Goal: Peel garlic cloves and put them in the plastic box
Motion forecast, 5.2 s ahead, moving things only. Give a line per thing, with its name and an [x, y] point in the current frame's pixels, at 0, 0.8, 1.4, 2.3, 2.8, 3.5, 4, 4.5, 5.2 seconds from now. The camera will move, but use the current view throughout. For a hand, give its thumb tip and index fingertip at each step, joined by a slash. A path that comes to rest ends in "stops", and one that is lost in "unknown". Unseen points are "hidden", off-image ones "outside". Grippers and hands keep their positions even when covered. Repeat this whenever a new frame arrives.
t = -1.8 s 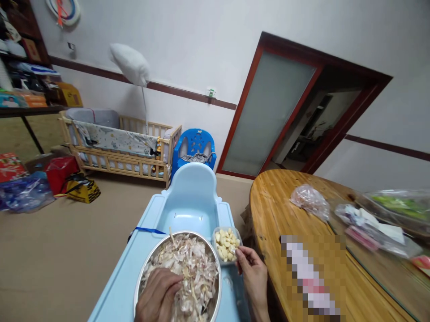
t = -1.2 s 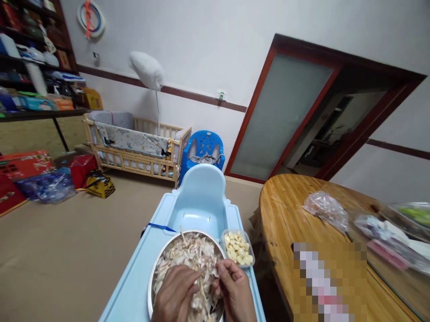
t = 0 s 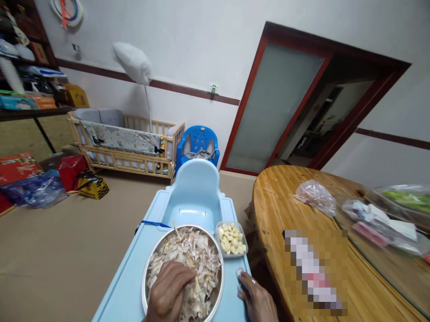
small garlic clove: [240, 273] [234, 285] hidden hidden hidden [203, 255] [201, 258] [198, 262] [196, 268]
left hand: [183, 280]/[194, 275] [178, 276]/[190, 275] [178, 277]/[188, 277] [185, 266]/[195, 266] [188, 262]/[197, 262] [186, 261]/[195, 264] [188, 263]/[199, 257] stops
right hand: [247, 291]/[235, 274] [234, 280]/[228, 288] [218, 264]/[208, 269] [211, 267]/[199, 261] [195, 271]/[190, 260] [205, 254]/[203, 252] [202, 259]/[202, 254] [199, 262]/[198, 261] [198, 269]/[202, 272]

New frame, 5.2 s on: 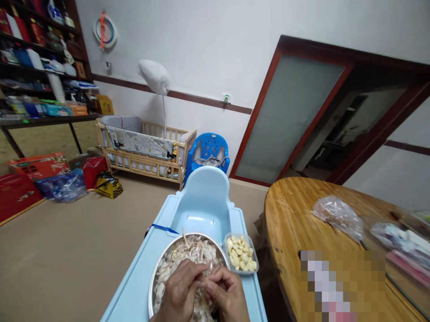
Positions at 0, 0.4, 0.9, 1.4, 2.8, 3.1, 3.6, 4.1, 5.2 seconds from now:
small garlic clove: [204, 281] [205, 280] [209, 272] [205, 281] [205, 279] [211, 273] [204, 273] [203, 281] [202, 281]
left hand: [198, 274]/[210, 269] [199, 274]/[211, 265] [201, 280]/[212, 268] [197, 276]/[208, 268] [199, 281]/[214, 266] [198, 283]/[214, 268] [195, 274]/[208, 259] [195, 276]/[209, 260] [195, 276]/[210, 263]
right hand: [205, 282]/[209, 287] [205, 280]/[209, 285] [211, 271]/[208, 272] [208, 276]/[204, 280] [206, 278]/[202, 278] [212, 264]/[208, 272] [205, 270]/[201, 281] [202, 276]/[200, 289] [205, 272]/[203, 276]

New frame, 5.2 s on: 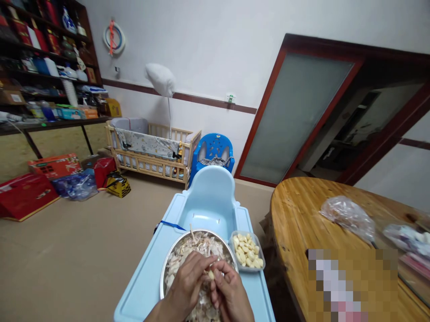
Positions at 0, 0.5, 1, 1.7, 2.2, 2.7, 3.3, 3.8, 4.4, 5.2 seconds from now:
small garlic clove: [211, 275] [209, 278] [203, 278] [218, 280] [222, 264] [217, 270] [216, 274] [213, 274] [211, 277] [224, 270]
left hand: [204, 270]/[218, 258] [203, 268]/[217, 257] [196, 274]/[212, 257] [208, 282]/[225, 265] [205, 275]/[219, 255] [209, 275]/[222, 258] [212, 278]/[223, 262] [209, 275]/[220, 258] [207, 276]/[213, 252] [207, 279]/[218, 259]
right hand: [214, 266]/[211, 270] [209, 275]/[209, 279] [206, 274]/[206, 280] [218, 280]/[212, 275] [224, 264]/[220, 257] [220, 266]/[219, 276] [217, 270]/[219, 274] [216, 274]/[219, 283] [216, 273]/[216, 285] [226, 265]/[220, 265]

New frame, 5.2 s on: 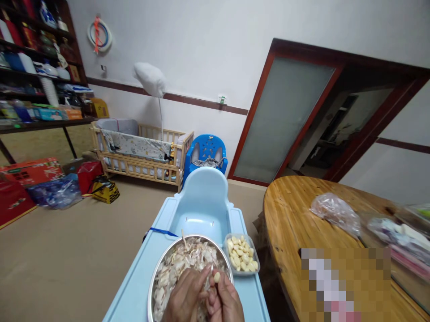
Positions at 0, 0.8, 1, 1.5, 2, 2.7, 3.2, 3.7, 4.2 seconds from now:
small garlic clove: [217, 277] [245, 259] hidden hidden hidden hidden hidden hidden hidden
garlic bulb with dry stem: hidden hidden hidden hidden hidden hidden [188, 281] [185, 296] [189, 290]
left hand: [199, 289]/[210, 266] [176, 293]/[188, 277] [169, 295]/[182, 280] [163, 289]/[176, 274] [164, 273]/[175, 263] [177, 283]/[179, 262] [180, 286]/[191, 263] [175, 287]/[190, 265] [181, 279]/[191, 258]
right hand: [219, 272]/[213, 272] [246, 256]/[245, 252] [236, 263]/[235, 260] [209, 289]/[204, 292] [199, 274]/[192, 277] [186, 271]/[179, 273] [192, 280]/[187, 276] [190, 284]/[185, 284] [195, 271]/[190, 275]

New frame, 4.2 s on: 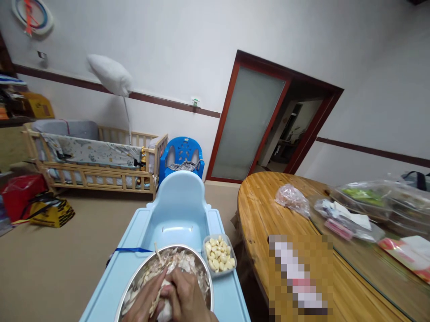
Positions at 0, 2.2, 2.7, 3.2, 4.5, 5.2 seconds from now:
garlic bulb with dry stem: [165, 307] hidden hidden [166, 289] hidden hidden
plump garlic clove: hidden hidden hidden hidden [177, 282] [178, 262]

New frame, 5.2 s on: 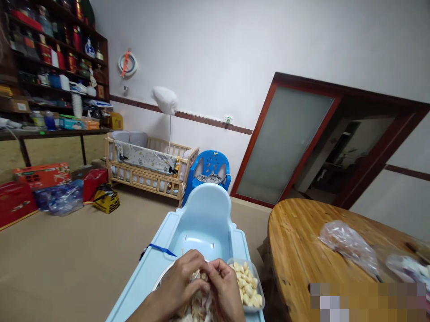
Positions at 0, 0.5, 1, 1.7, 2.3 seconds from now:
left hand: [201, 278]/[210, 277] [194, 277]/[205, 276] [196, 277]/[206, 273] [199, 280]/[205, 278] [199, 286]/[202, 285]
right hand: [207, 261]/[208, 273] [206, 268]/[205, 271] [204, 269]/[204, 275] [206, 277]/[206, 277] [203, 284]/[208, 284]

